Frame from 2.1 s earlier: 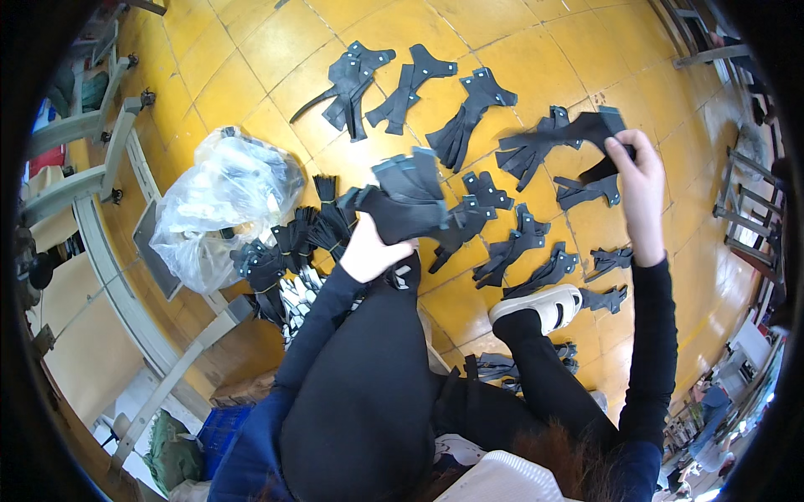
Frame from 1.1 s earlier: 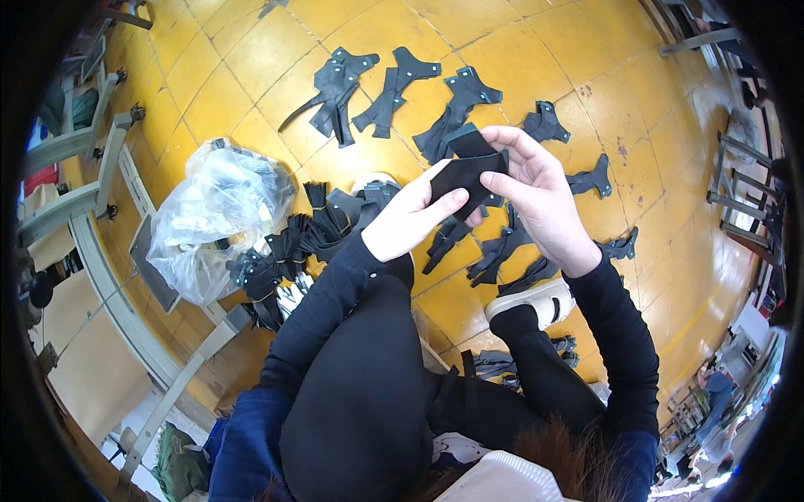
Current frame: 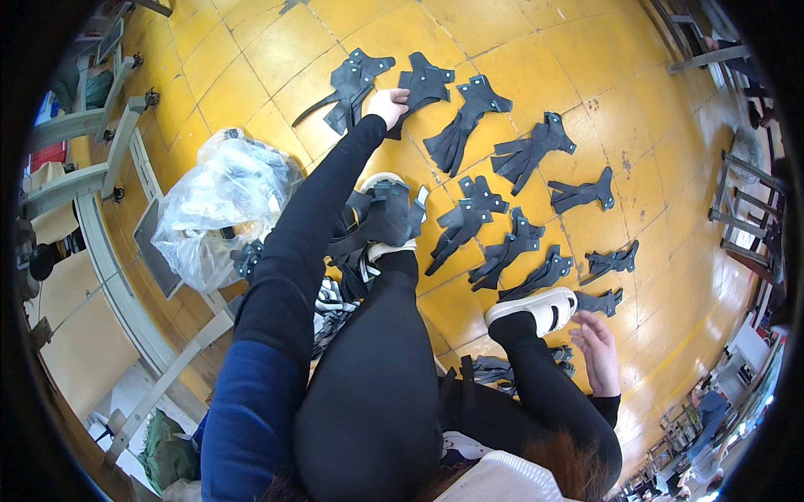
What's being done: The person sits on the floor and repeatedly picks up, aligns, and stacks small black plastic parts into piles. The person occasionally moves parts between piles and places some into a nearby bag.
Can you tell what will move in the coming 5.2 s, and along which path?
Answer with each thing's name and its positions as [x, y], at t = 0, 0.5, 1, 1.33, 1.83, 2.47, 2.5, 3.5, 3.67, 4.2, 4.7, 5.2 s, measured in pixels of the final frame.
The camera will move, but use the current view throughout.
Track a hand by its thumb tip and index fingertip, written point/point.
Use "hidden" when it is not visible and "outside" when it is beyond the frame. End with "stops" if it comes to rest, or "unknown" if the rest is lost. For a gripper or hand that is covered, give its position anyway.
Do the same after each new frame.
stack of black cut pieces: [387, 216] [387, 216] [408, 227] [701, 386] [599, 437] [482, 463] [479, 464] hidden hidden hidden hidden hidden
black Y-shaped cut piece: [421, 85] [443, 95] stops
black Y-shaped cut piece: [546, 271] [546, 271] [546, 271] [546, 271] [546, 271] [546, 271] [546, 271] [546, 271] [546, 271] [543, 268] [531, 296] [530, 271]
left hand: [407, 106]/[406, 90] [389, 187]/[374, 161] [400, 238]/[380, 210] [592, 310]/[615, 239] [563, 415]/[601, 391] [483, 399]/[506, 376] [484, 401]/[509, 375] [516, 277]/[514, 265] [503, 276]/[503, 266] [511, 287]/[512, 277] [525, 306]/[532, 280] [538, 289]/[528, 294]
right hand: [590, 324]/[586, 312] [603, 315]/[598, 305] [592, 304]/[586, 289] [574, 342]/[584, 278] [572, 400]/[571, 395] [466, 446]/[455, 445] [460, 444]/[451, 445] [555, 293]/[560, 284] [541, 278]/[548, 274] [556, 272]/[562, 272] [551, 310]/[556, 307] [603, 302]/[613, 303]

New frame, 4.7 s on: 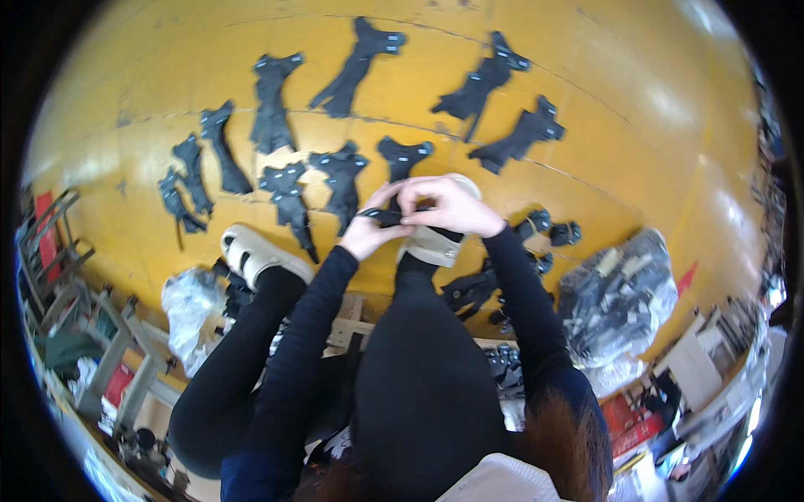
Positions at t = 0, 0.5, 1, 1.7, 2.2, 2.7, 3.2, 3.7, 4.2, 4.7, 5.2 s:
black Y-shaped cut piece: [387, 217] [353, 201] [345, 189] [395, 190] [346, 180] [318, 157] [379, 175] [373, 165] [447, 169] [494, 159] [497, 156]
black Y-shaped cut piece: [525, 133] [521, 131] [523, 130] [392, 174] [342, 172] [313, 150] [372, 166] [370, 158] [447, 163] [495, 152] [498, 149]
black Y-shaped cut piece: [487, 78] [487, 78] [487, 78] [487, 78] [480, 74] [484, 134] [395, 176] [388, 160] [455, 168] [503, 156] [506, 153]
left hand: [404, 225]/[395, 191] [382, 206]/[380, 218] [367, 190]/[374, 194] [412, 202]/[424, 206] [369, 196]/[371, 201] [366, 185]/[350, 150] [388, 200]/[420, 188] [406, 191]/[408, 193] [407, 219]/[399, 195] [348, 92]/[343, 82] [333, 105]/[336, 98]
right hand: [409, 216]/[412, 209] [535, 127]/[552, 118] [538, 133]/[551, 126] [441, 162]/[432, 145] [487, 71]/[505, 60] [486, 138]/[494, 128] [412, 170]/[417, 152] [423, 157]/[424, 137] [441, 180]/[426, 176] [490, 168]/[472, 164] [494, 167]/[479, 161]

